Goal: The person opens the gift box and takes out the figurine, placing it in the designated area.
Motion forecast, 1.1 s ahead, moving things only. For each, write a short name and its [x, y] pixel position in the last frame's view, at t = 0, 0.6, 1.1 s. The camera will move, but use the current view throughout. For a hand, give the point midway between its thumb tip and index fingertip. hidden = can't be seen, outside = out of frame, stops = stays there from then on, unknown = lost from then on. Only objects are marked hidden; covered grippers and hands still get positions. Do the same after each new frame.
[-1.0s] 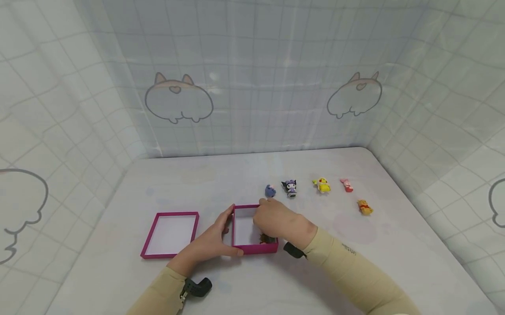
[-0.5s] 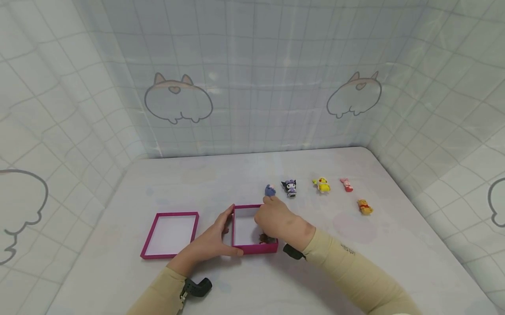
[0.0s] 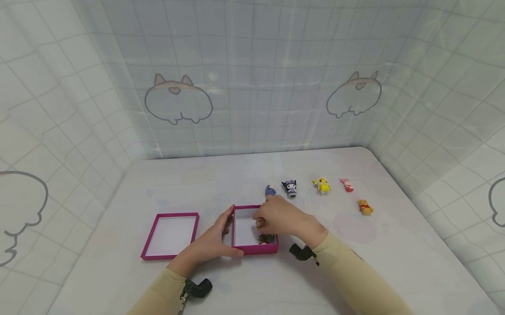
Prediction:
small beige figurine: [260, 222] [263, 214] [276, 209]
right hand: [252, 231] [253, 219] [266, 213]

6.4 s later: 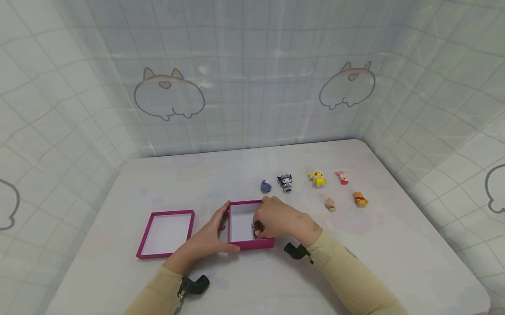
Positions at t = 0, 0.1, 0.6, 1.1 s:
brown monkey figurine: [258, 229] [257, 227] [255, 214] [271, 198]
right hand: [251, 235] [250, 233] [247, 218] [262, 203]

